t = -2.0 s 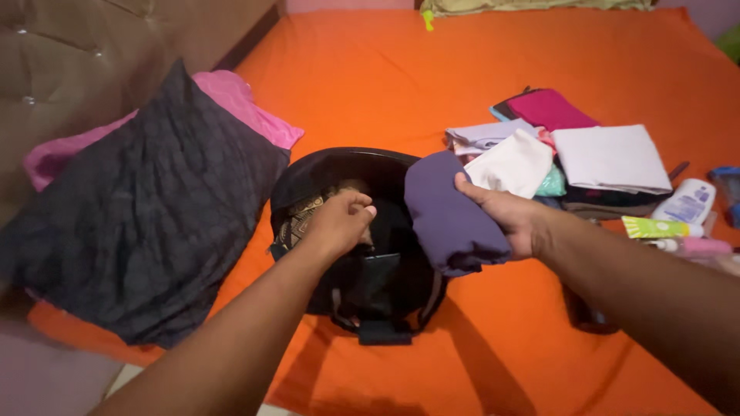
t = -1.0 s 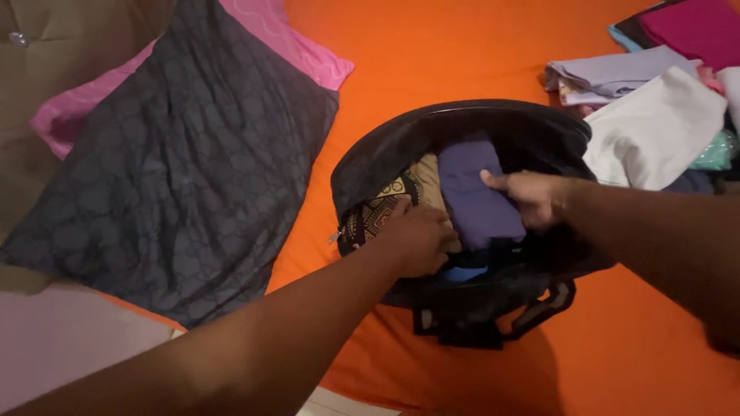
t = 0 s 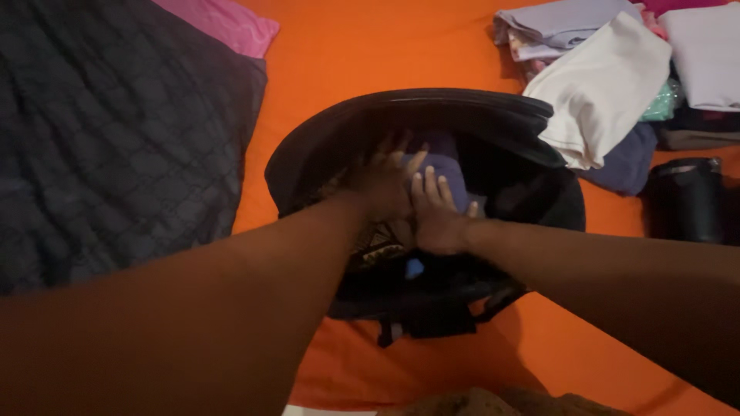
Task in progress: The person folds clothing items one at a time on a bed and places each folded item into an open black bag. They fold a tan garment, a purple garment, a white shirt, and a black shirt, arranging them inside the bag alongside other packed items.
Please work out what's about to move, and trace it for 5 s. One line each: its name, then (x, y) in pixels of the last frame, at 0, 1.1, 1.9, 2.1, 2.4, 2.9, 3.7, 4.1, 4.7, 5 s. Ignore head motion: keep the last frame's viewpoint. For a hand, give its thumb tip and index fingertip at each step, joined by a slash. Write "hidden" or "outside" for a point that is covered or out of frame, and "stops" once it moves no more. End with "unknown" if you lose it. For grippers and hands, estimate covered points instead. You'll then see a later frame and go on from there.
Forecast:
white collared shirt: (708, 58) (708, 58) (708, 58) (708, 58) (686, 64) (667, 55) outside outside outside outside
black bag: (425, 210) (421, 215) (378, 205) stops
left hand: (420, 208)/(426, 143) (442, 224)/(432, 183) (736, 172)/(712, 162) outside outside/(717, 144) (729, 125)/(701, 143) outside outside outside (728, 387)/(693, 358)
right hand: (419, 236)/(418, 178) (584, 206)/(575, 181) (724, 185)/(699, 180) (704, 147)/(692, 137) (635, 132)/(645, 106) (661, 118)/(665, 86) outside outside outside outside

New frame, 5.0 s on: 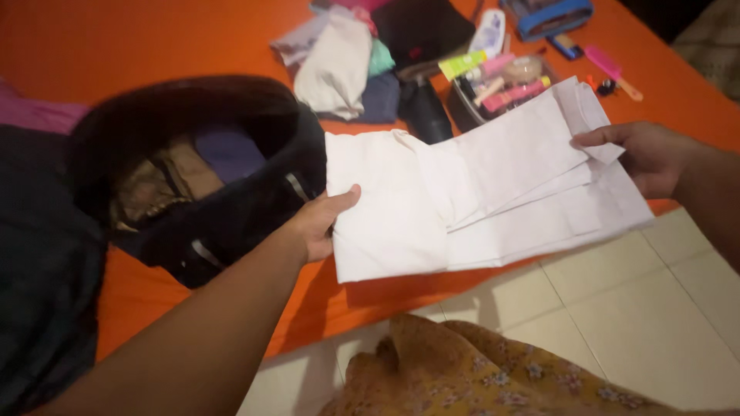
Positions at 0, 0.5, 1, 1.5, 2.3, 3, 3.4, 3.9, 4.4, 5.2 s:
white collared shirt: (474, 196) (459, 238) (457, 229) (455, 239) (465, 250) (425, 251) (426, 243) (428, 237) (431, 247) (423, 253)
left hand: (358, 188)/(370, 189) (374, 254)/(354, 246) (469, 257)/(466, 231) (353, 253)/(352, 248) (347, 296)/(323, 272) (347, 299)/(308, 298) (334, 290)/(304, 266) (532, 310)/(520, 258) (469, 252)/(483, 261) (453, 228)/(442, 208)
right hand: (584, 141)/(569, 147) (534, 221)/(537, 222) (534, 223)/(539, 222) (539, 214)/(540, 210) (582, 213)/(565, 187) (465, 264)/(463, 225) (507, 217)/(522, 196) (516, 221)/(520, 188) (479, 248)/(476, 201) (464, 259)/(477, 227)

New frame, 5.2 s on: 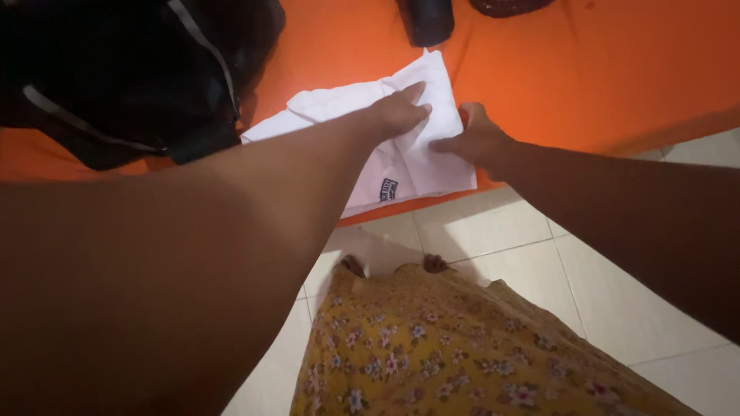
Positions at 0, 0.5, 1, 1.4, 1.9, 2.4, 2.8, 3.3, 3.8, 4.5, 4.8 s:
white collared shirt: (387, 139) (334, 128) (327, 138) (333, 141) (262, 149) outside hidden hidden hidden outside outside
black bag: (136, 69) (136, 69) (136, 69) (136, 69) (136, 69) (136, 69) (136, 69) (136, 69) (136, 69) (104, 45) (158, 63)
left hand: (431, 107)/(422, 82) (359, 102)/(364, 111) (329, 152)/(329, 120) (339, 126)/(331, 126) (261, 136)/(288, 135) outside unknown
right hand: (436, 147)/(462, 108) (357, 170)/(377, 95) (349, 163)/(354, 113) (356, 154)/(369, 137) (282, 149)/(288, 128) outside unknown

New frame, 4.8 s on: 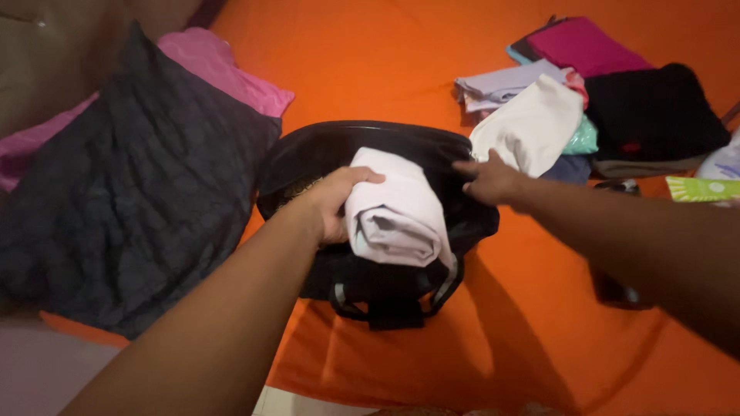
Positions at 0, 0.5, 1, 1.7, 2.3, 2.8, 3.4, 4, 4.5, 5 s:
white collared shirt: (395, 208) (437, 200) (447, 222) (436, 212) (435, 198) (435, 195) (426, 181) stops
small white cloth: (530, 127) (530, 127) (530, 127) (530, 127) (530, 127) (530, 127) (530, 127) (520, 122) (511, 117) (642, 175)
black bag: (376, 220) (367, 208) (375, 213) (360, 201) (373, 211) (379, 210) (367, 212) stops
left hand: (381, 177)/(395, 186) (421, 162)/(431, 172) (448, 181)/(451, 184) (448, 211)/(433, 165) (442, 222)/(439, 199) (442, 195)/(440, 210) (482, 116)/(492, 132) (491, 143)/(498, 166) (506, 132)/(506, 147) (594, 121)/(581, 111)
right hand: (465, 188)/(451, 164) (470, 176)/(455, 131) (484, 202)/(475, 157) (479, 204)/(466, 144) (480, 196)/(466, 135) (469, 174)/(465, 138) (559, 137)/(558, 144) unknown

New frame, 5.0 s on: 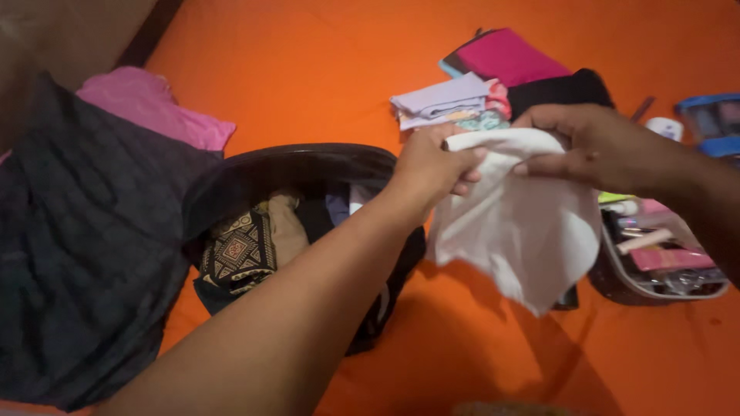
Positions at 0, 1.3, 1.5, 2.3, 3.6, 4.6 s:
small white cloth: (518, 214) (572, 409) outside (507, 414) (503, 401) outside
left hand: (485, 154)/(478, 141) (454, 263)/(468, 264) (462, 346)/(471, 343) (448, 356)/(448, 359) (455, 381)/(454, 366) (448, 401)/(448, 396)
right hand: (515, 172)/(513, 150) (627, 310)/(611, 284) (598, 373)/(574, 345) (547, 373)/(544, 373) (542, 389)/(546, 376) (559, 404)/(550, 392)

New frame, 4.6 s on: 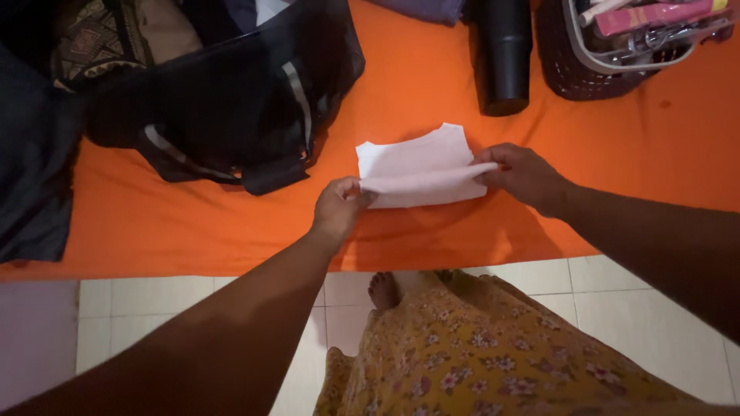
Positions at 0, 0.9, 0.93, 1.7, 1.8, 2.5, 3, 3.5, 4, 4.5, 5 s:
small white cloth: (421, 170) (411, 130) (412, 131) (399, 125) (405, 119) (486, 82) (345, 96) (242, 90) outside outside (216, 4)
black bag: (208, 81) (208, 81) (208, 81) (208, 81) (208, 81) (208, 81) (208, 81) (208, 81) (145, 45) (167, 35) (111, 7)
left hand: (375, 195)/(376, 192) (360, 125)/(355, 128) (360, 127)/(355, 131) (391, 122)/(400, 120) (395, 106)/(412, 103) (448, 95)/outside outside (64, 16)/(185, 95) outside (88, 76)/(114, 62) (95, 86)/(124, 60)
right hand: (483, 179)/(476, 172) (449, 114)/(447, 112) (448, 114)/(447, 113) (451, 148)/(482, 173) (461, 111)/(505, 143) outside unknown

